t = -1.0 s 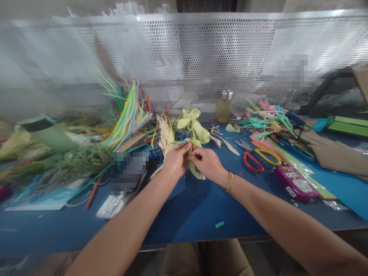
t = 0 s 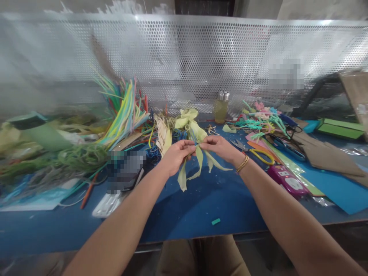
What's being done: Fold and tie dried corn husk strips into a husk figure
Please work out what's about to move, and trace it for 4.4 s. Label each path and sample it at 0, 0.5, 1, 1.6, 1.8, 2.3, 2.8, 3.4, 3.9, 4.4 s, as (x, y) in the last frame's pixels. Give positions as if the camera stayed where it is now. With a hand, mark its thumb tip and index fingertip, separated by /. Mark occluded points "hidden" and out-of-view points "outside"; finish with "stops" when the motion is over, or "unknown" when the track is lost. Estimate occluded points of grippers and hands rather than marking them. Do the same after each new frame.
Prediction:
left hand: (198, 149)/(195, 146) (200, 150)/(196, 153) (202, 152)/(198, 154) (202, 154)/(199, 156) (200, 150)/(197, 153) stops
right hand: (200, 147)/(204, 150) (201, 147)/(202, 147) (200, 147)/(200, 147) (195, 147)/(199, 150) (199, 142)/(198, 147) (200, 147)/(203, 150) (200, 154)/(198, 151) (201, 154)/(200, 154) (203, 155)/(204, 156) (203, 156)/(205, 157)

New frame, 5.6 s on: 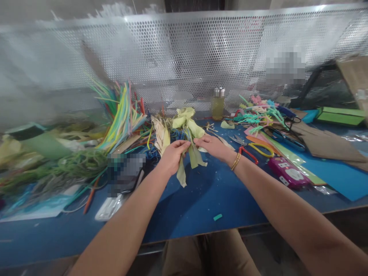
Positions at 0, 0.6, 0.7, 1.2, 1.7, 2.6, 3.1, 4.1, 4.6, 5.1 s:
right hand: (194, 142)/(199, 150) (194, 149)/(199, 150) (194, 151)/(198, 150) (193, 155)/(197, 153) (196, 144)/(194, 140) (197, 147)/(197, 149) (196, 145)/(198, 148) (199, 139)/(201, 143) (196, 144)/(199, 149) (198, 144)/(202, 146)

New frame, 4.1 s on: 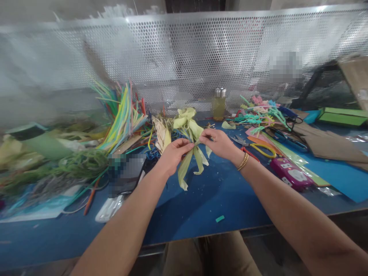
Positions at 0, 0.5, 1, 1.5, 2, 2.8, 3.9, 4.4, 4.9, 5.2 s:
pale green corn husk strips tied with blue twine: (194, 150) (194, 151) (193, 151) (189, 147) (189, 144) (187, 144) (194, 144) (194, 143) (193, 142) (195, 145)
left hand: (196, 145)/(190, 147) (196, 145)/(193, 146) (196, 145)/(192, 147) (189, 142)/(186, 141) (185, 138)/(182, 136) (186, 137)/(182, 137) (193, 140)/(189, 139) (198, 146)/(194, 136) (191, 139)/(189, 136) (192, 141)/(190, 137)
right hand: (200, 139)/(202, 144) (198, 145)/(200, 149) (199, 144)/(203, 146) (202, 137)/(199, 135) (193, 152)/(195, 145) (191, 146)/(191, 149) (199, 139)/(194, 139) (197, 140)/(199, 142) (200, 137)/(198, 135) (200, 140)/(198, 141)

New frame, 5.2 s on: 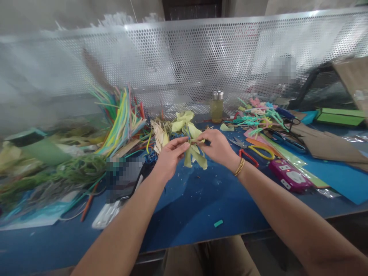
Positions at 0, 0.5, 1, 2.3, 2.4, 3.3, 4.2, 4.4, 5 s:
pale green corn husk strips tied with blue twine: (193, 149) (198, 153) (192, 150) (186, 149) (185, 150) (192, 150) (188, 154) stops
left hand: (190, 144)/(188, 141) (197, 151)/(194, 148) (195, 148)/(191, 147) (188, 143)/(182, 144) (186, 143)/(181, 144) unknown
right hand: (198, 144)/(196, 144) (203, 141)/(201, 144) (202, 141)/(200, 141) (195, 139)/(203, 130) (191, 145)/(197, 144) (195, 145)/(198, 150) (187, 150)/(193, 154) (191, 148)/(193, 151) (193, 148)/(193, 148)

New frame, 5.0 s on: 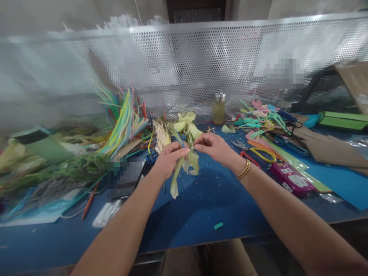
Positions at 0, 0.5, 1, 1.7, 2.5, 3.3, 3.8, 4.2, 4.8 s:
pale green corn husk strips tied with blue twine: (189, 155) (192, 157) (193, 161) (193, 156) (192, 158) (185, 150) (183, 146) stops
left hand: (190, 150)/(186, 156) (194, 157)/(189, 160) (196, 161)/(188, 164) (196, 152)/(191, 156) (196, 154)/(185, 163) (183, 140)/(181, 149) (181, 140)/(176, 148) (175, 134)/(180, 144) (179, 138)/(179, 143)
right hand: (194, 149)/(194, 149) (197, 150)/(197, 153) (199, 158)/(198, 158) (194, 157)/(196, 153) (195, 154)/(196, 153) (191, 157)/(189, 151) (193, 156)/(191, 146) (190, 154)/(188, 147) (187, 157)/(189, 144)

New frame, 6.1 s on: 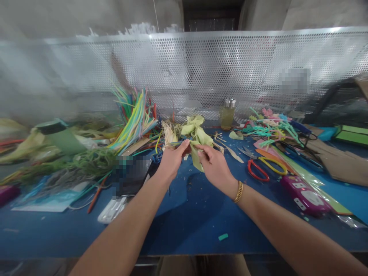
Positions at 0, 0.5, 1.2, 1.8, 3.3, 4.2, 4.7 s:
pale green corn husk strips tied with blue twine: (193, 149) (195, 152) (197, 155) (190, 148) (201, 150) stops
left hand: (193, 140)/(191, 145) (197, 147)/(196, 152) (203, 150)/(203, 156) (190, 143)/(189, 144) (199, 147)/(195, 149) (202, 149)/(200, 150) (200, 149)/(197, 151)
right hand: (200, 154)/(194, 148) (202, 152)/(198, 154) (203, 151)/(202, 156) (206, 149)/(207, 147) (205, 147)/(205, 149) (204, 147)/(208, 147) (200, 152)/(203, 145)

